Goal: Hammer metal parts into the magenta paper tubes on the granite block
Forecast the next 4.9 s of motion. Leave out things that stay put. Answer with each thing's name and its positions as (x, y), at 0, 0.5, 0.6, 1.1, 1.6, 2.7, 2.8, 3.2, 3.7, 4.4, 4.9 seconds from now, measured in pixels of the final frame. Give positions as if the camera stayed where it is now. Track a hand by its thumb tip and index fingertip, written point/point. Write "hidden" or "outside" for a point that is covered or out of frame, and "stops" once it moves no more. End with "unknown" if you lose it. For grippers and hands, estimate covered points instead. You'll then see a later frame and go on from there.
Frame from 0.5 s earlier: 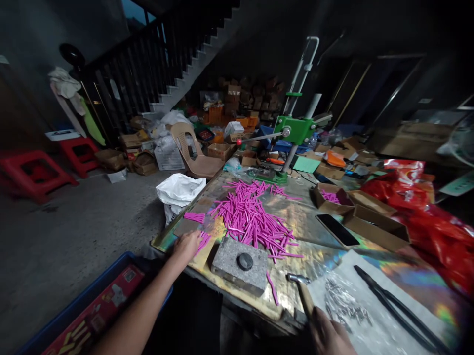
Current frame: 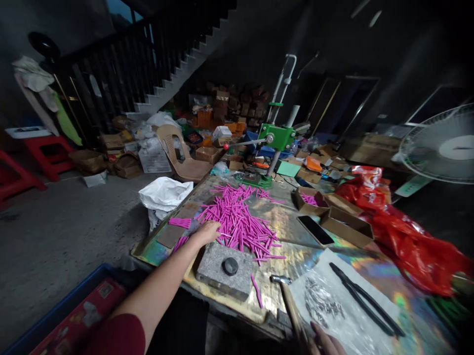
magenta paper tube: (221, 234) (222, 237) (224, 255) (247, 331) (247, 319) (248, 318) (248, 316) (254, 311) (254, 317) stops
small metal part: hidden hidden hidden hidden hidden hidden (343, 312) (282, 344) (272, 351) (273, 354) outside
left hand: (218, 234)/(221, 234) (209, 237)/(211, 244) (214, 252)/(215, 260) (249, 337)/(245, 324) (257, 321)/(253, 326) (261, 322)/(253, 330) (260, 318)/(253, 326) (265, 313)/(260, 318) (263, 315)/(260, 322) (264, 319)/(261, 328) (266, 319)/(260, 327)

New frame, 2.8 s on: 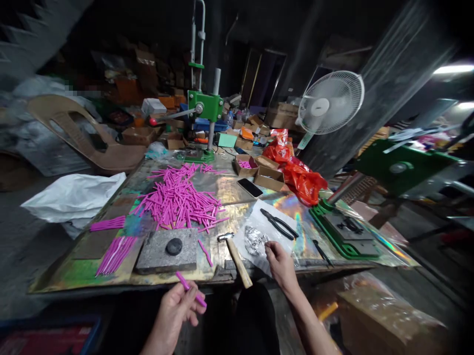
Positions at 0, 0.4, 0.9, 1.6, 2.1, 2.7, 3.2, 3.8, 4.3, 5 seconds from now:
magenta paper tube: (191, 289) (194, 283) (193, 289) (194, 289) (196, 289) (195, 289) (196, 288) (189, 287) (155, 245) (162, 244)
small metal part: (265, 244) (219, 295) (211, 306) (213, 308) (214, 308) (212, 309) (213, 308) hidden hidden hidden
left hand: (200, 285)/(199, 293) (202, 280)/(202, 285) (199, 283)/(200, 289) (201, 285)/(203, 292) (203, 285)/(202, 292) (203, 287)/(203, 292) (201, 283)/(202, 290) (196, 282)/(197, 288) (162, 242)/(160, 247) (164, 246)/(168, 249)
right hand: (266, 246)/(263, 248) (222, 294)/(222, 291) (213, 303)/(216, 299) (215, 305)/(219, 294) (215, 306)/(219, 297) (215, 308)/(219, 297) (215, 299)/(219, 290) (210, 297)/(215, 282) (219, 291)/(219, 284) (238, 275)/(238, 274)

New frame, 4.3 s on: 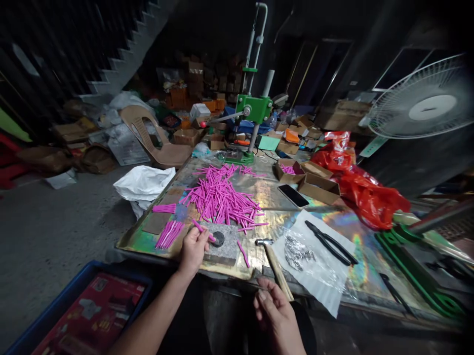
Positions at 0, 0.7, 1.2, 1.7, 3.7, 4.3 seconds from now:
wooden-handled hammer: (276, 267) (273, 263) (273, 261) (252, 244) (271, 254) (272, 255)
magenta paper tube: (204, 231) (208, 231) (217, 234) (221, 233) (162, 228) (166, 232)
left hand: (210, 229)/(207, 234) (209, 234)/(212, 237) (218, 234)/(219, 242) (216, 235)/(221, 243) (163, 234)/(164, 241) (167, 234)/(167, 238)
right hand: (260, 289)/(258, 283) (280, 281)/(278, 280) (277, 270)/(277, 273) (266, 264)/(257, 242) (273, 261)/(273, 256) (274, 266)/(272, 260)

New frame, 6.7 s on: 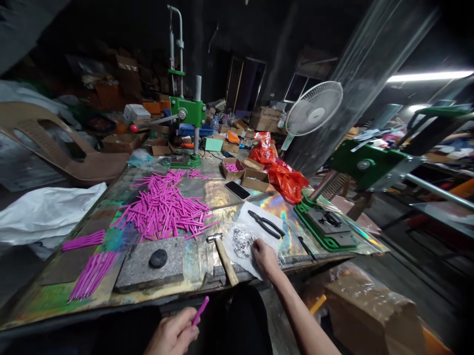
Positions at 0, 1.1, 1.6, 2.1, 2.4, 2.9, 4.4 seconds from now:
magenta paper tube: (200, 313) (196, 305) (196, 301) (187, 302) (180, 300) stops
small metal part: hidden (238, 266) (207, 301) (202, 312) (200, 317) (201, 315) (200, 313)
left hand: (200, 324)/(200, 328) (207, 319)/(201, 317) (208, 306)/(205, 314) (197, 304)/(197, 304) (190, 299)/(188, 301) (192, 300)/(190, 301) (191, 300)/(195, 305)
right hand: (250, 244)/(252, 246) (239, 265)/(242, 271) (206, 299)/(209, 311) (200, 310)/(206, 324) (200, 312)/(206, 326) (201, 313)/(208, 328) (200, 306)/(205, 319)

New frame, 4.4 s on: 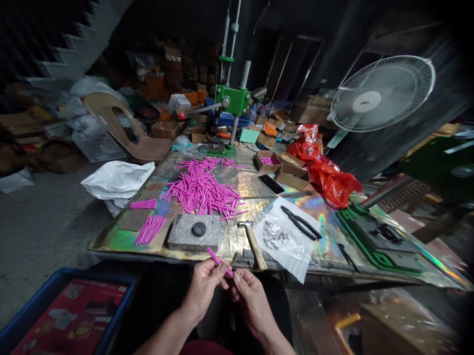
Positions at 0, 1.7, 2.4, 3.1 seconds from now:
wooden-handled hammer: (254, 245) (253, 243) (244, 234) (231, 209)
magenta paper tube: (221, 263) hidden (199, 225) (201, 226)
right hand: (235, 272)/(237, 284) (260, 246)/(261, 255) (246, 246)/(248, 241) (246, 232)/(233, 207)

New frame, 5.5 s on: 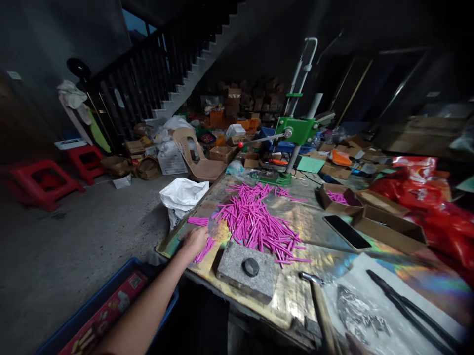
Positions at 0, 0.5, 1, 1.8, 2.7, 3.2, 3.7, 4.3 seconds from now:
magenta paper tube: hidden hidden (234, 244) (288, 331) (286, 323) (286, 328) (287, 327) (285, 314)
small metal part: hidden hidden hidden hidden hidden hidden (396, 333) outside

